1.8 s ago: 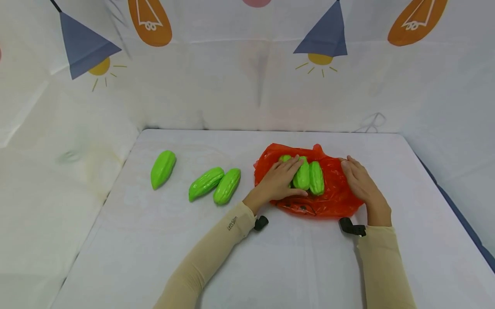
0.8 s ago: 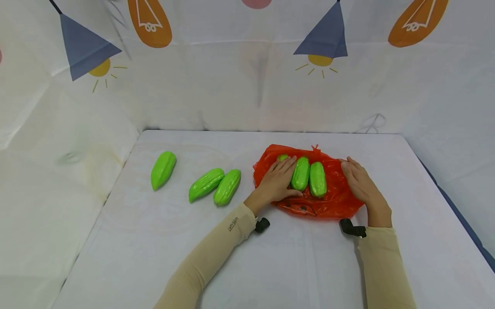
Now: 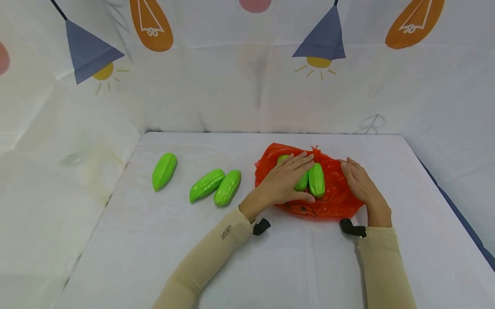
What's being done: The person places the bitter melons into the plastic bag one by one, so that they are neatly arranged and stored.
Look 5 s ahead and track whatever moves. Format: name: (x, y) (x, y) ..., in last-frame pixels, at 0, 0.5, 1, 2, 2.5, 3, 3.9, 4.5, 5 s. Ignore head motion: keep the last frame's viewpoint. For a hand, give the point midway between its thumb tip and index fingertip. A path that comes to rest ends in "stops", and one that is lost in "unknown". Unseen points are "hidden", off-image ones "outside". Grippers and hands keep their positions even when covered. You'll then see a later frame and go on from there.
green bitter melon: (227, 188) (227, 188) (227, 188) (227, 188) (227, 188) (227, 189) (210, 174) (208, 167) (214, 164)
left hand: (318, 183) (314, 180) (286, 177) (223, 181) (228, 189) (228, 193) (209, 177) (207, 169) (213, 167)

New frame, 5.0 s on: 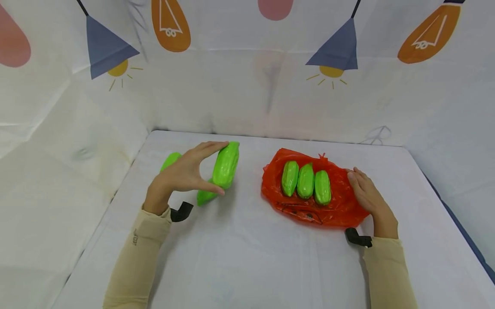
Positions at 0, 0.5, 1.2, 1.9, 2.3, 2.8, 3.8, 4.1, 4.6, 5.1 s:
green bitter melon: (226, 166) (237, 154) (268, 153) (294, 151) (306, 172) (304, 177) stops
left hand: (226, 169) (237, 160) (269, 156) (297, 156) (309, 172) (307, 178) stops

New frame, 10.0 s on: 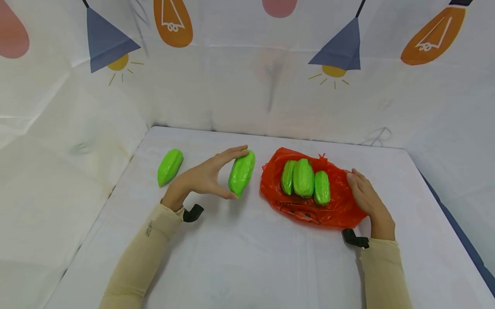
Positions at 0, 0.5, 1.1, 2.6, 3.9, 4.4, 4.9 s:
green bitter melon: (241, 173) (263, 170) (300, 174) (313, 172) (316, 179) stops
left hand: (243, 176) (266, 172) (305, 176) (320, 172) (321, 186) stops

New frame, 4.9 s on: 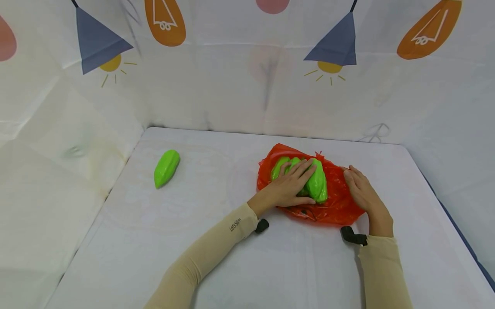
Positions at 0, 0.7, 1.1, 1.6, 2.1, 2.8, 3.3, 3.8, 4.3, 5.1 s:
green bitter melon: (166, 168) (166, 168) (166, 168) (166, 168) (166, 168) (166, 168) (163, 161) (161, 159) (164, 156) (187, 143)
left hand: (319, 185) (317, 180) (284, 166) (245, 156) (224, 153) (172, 162) (160, 165) (163, 160) (166, 156) (191, 146)

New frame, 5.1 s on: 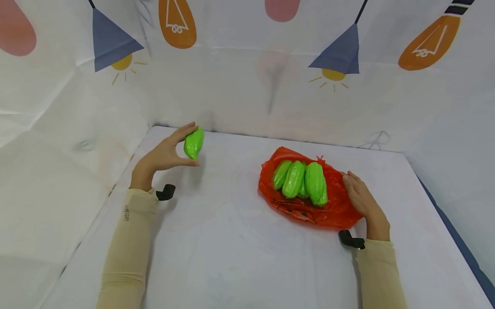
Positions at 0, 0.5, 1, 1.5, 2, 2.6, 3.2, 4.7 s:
green bitter melon: (193, 142) (224, 134) (248, 138) (247, 137) (258, 140) (281, 151) (302, 170) (312, 178)
left hand: (197, 146) (227, 137) (252, 141) (252, 141) (265, 143) (287, 155) (308, 175) (317, 182)

